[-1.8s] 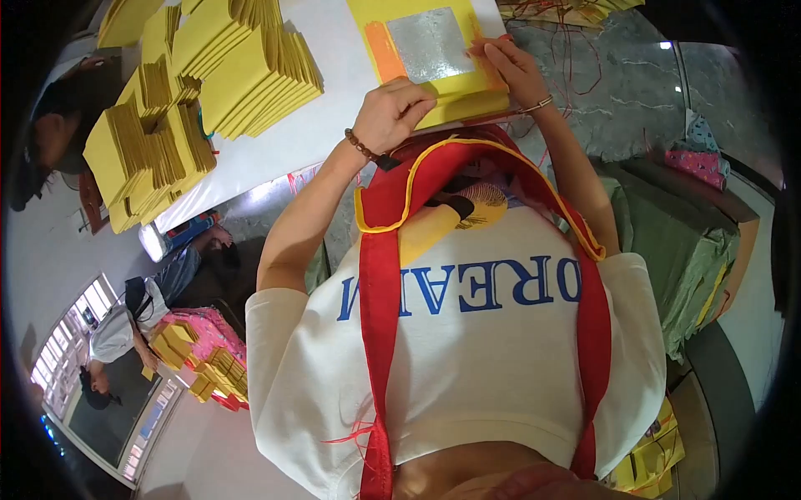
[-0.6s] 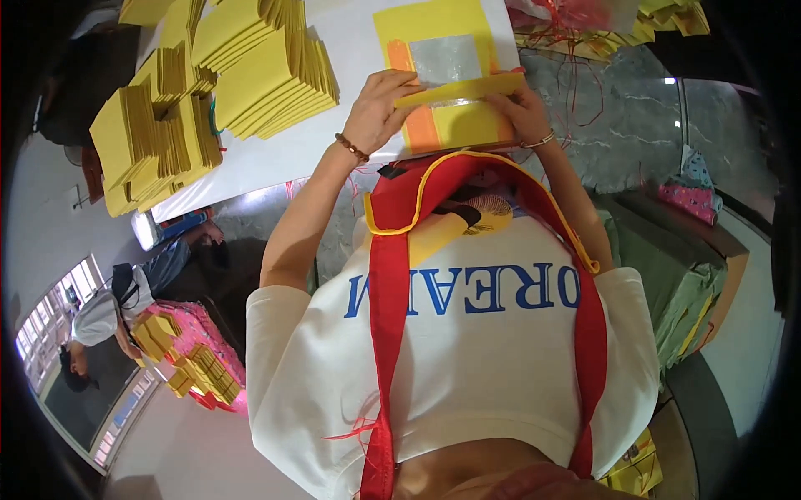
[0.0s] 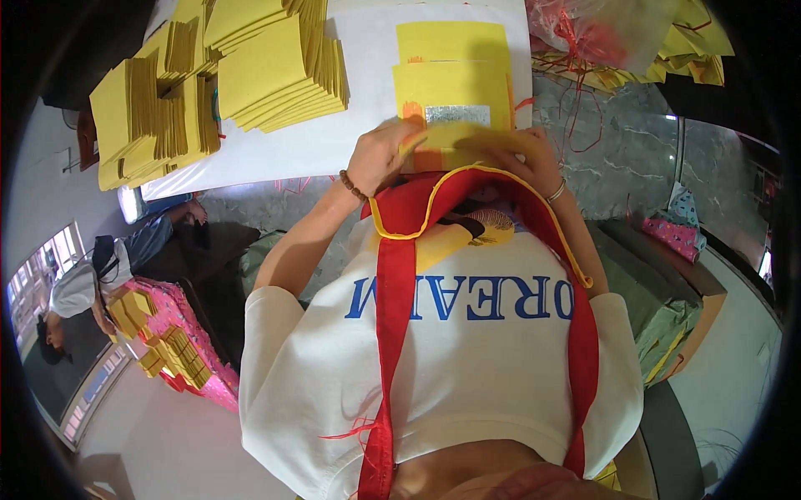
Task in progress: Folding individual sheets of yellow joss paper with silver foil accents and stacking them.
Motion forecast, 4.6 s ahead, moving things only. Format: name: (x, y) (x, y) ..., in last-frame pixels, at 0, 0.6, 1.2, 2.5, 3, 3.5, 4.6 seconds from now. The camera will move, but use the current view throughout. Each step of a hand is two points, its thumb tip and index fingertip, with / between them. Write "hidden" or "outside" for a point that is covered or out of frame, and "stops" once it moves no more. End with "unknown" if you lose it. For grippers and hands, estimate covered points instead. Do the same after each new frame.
yellow joss paper sheet with silver foil: (457, 122) (452, 101) (458, 100) (267, 52) (283, 66) (288, 72) hidden
stack of folded yellow joss paper: (278, 77) (278, 77) (278, 77) (278, 77) (278, 77) (285, 88) (300, 105)
left hand: (418, 143)/(419, 132) (416, 101)/(415, 102) (464, 126)/(469, 94) (240, 84)/(248, 50) (282, 98)/(280, 76) (256, 97)/(265, 96) (309, 142)/(284, 104)
right hand: (496, 160)/(493, 138) (489, 112)/(510, 81) (490, 111)/(507, 85) (531, 99)/(509, 89) (331, 62)/(353, 43) (317, 80)/(333, 47) (344, 117)/(338, 57)

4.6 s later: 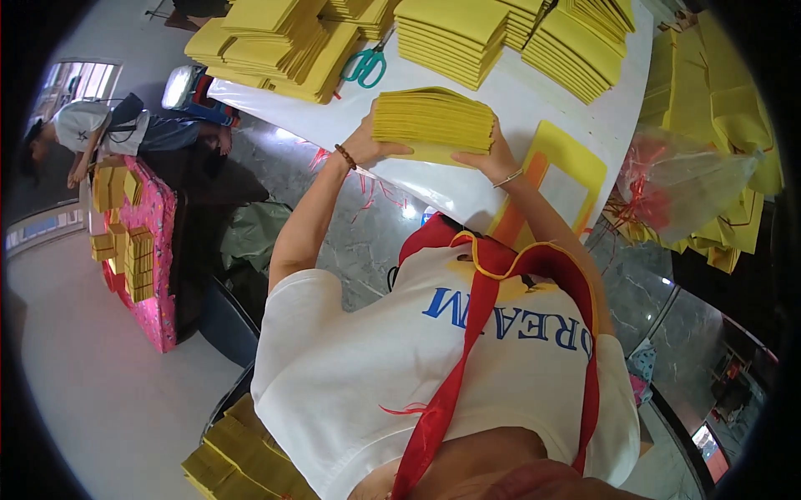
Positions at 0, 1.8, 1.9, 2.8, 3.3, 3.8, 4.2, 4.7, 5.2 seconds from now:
stack of folded yellow joss paper: (433, 125) (439, 109) (439, 107) (454, 116) (464, 120) (439, 103) (427, 121) (519, 106) (550, 84)
left hand: (407, 157)/(402, 109) (432, 162)/(398, 92) (432, 162)/(400, 92) (435, 171)/(416, 99) (452, 152)/(482, 72) (401, 107)/(380, 43) (398, 141)/(392, 91) (486, 85)/(480, 74) (520, 60)/(516, 49)
right hand: (452, 157)/(475, 106) (450, 159)/(467, 89) (449, 160)/(468, 90) (456, 150)/(480, 95) (456, 148)/(476, 92) (530, 119)/(496, 82) (459, 167)/(488, 93) (555, 118)/(565, 103) (578, 93)/(572, 83)

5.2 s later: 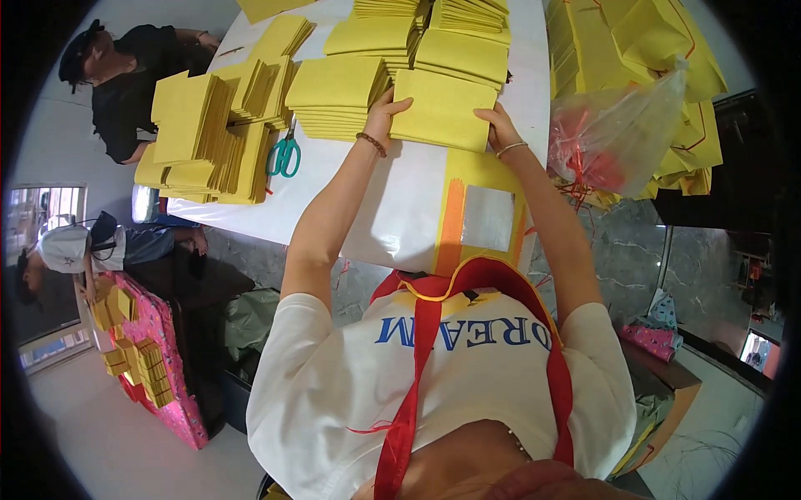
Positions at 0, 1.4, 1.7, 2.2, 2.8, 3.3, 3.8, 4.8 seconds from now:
stack of folded yellow joss paper: (442, 111) (448, 115) (443, 113) (432, 136) stops
stack of unfolded silver-foil joss paper: (483, 216) (483, 216) (483, 216) (483, 216) (501, 234) (496, 238) stops
left hand: (411, 99)/(408, 87) (426, 128)/(399, 115) (425, 130)/(390, 122) (423, 182)/(398, 168) (468, 223)/(470, 198) (463, 230)/(458, 199) (460, 287)/(474, 279) (468, 266)/(468, 262)
right hand: (477, 104)/(472, 95) (479, 118)/(480, 122) (504, 104)/(497, 111) (538, 216)/(539, 206) (529, 238)/(535, 226) (526, 240)/(529, 229) (512, 271)/(515, 260) (518, 283)/(515, 270)

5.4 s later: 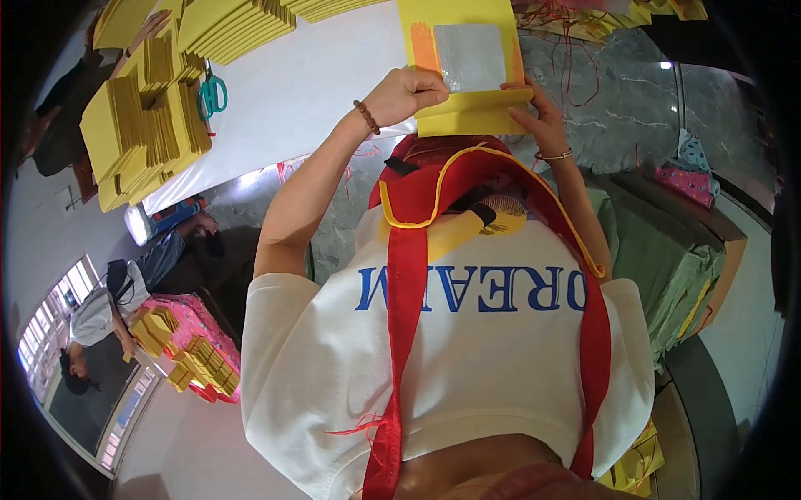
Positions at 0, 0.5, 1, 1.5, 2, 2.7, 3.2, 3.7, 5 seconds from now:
left hand: (444, 97)/(443, 98) (439, 96)/(442, 98) (442, 124)/(476, 115) (451, 140)/(471, 118) (457, 136)/(466, 118) (452, 117)/(452, 115) (451, 119)/(452, 116) (449, 116)/(449, 112) (427, 85)/(420, 83)
right hand: (510, 112)/(507, 90) (511, 119)/(509, 88) (512, 102)/(505, 89) (518, 102)/(508, 92) (519, 102)/(508, 92) (525, 103)/(508, 86) (518, 110)/(508, 89) (519, 113)/(513, 84) (502, 124)/(495, 102)

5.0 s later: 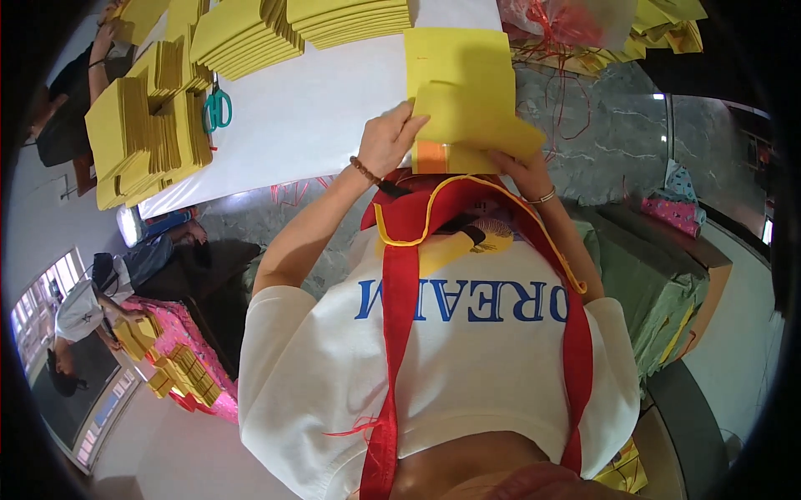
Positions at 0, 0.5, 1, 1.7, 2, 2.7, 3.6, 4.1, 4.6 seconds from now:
yellow joss paper sheet with silver foil: (469, 105) (462, 90) (461, 85) (461, 97) (465, 98) (439, 89) (277, 107) (261, 115) (261, 115)
left hand: (424, 122)/(417, 118) (416, 91)/(408, 107) (429, 86)/(415, 72) (474, 125)/(484, 89) (472, 138)/(485, 105) (450, 121)/(466, 94) (304, 126)/(294, 105) (352, 104)/(346, 85) (426, 96)/(405, 73)
right hand: (491, 161)/(487, 140) (495, 119)/(507, 92) (494, 112)/(505, 91) (472, 151)/(486, 114) (481, 145)/(491, 108) (527, 105)/(516, 100) (504, 106)/(514, 83) (492, 113)/(505, 83) (498, 105)/(515, 80)

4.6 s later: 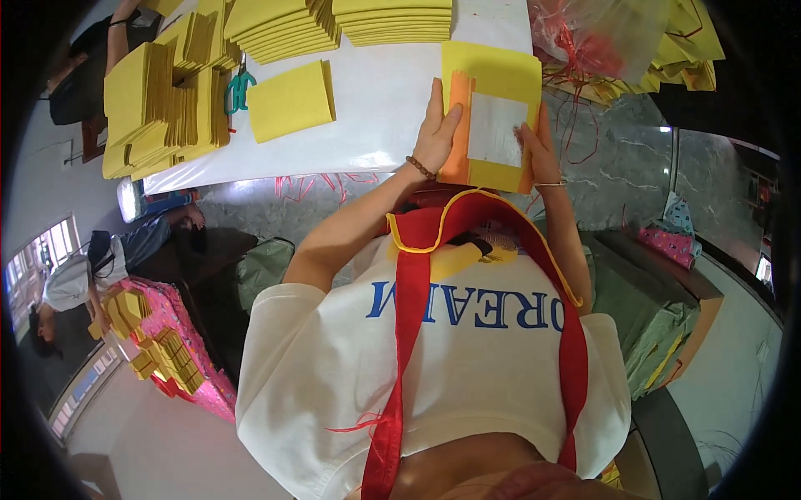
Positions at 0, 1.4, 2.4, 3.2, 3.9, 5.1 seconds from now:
stack of unfolded silver-foil joss paper: (491, 121) (467, 125) stops
left hand: (456, 107)/(437, 82) (437, 143)/(438, 117) (448, 188)/(454, 155) (445, 181)/(455, 163) (444, 158)/(440, 156) (443, 151)/(445, 152)
right hand: (521, 125)/(538, 103) (493, 121)/(511, 92) (517, 131)/(516, 102) (509, 152)/(492, 148) (525, 140)/(493, 146) (495, 161)/(494, 135)

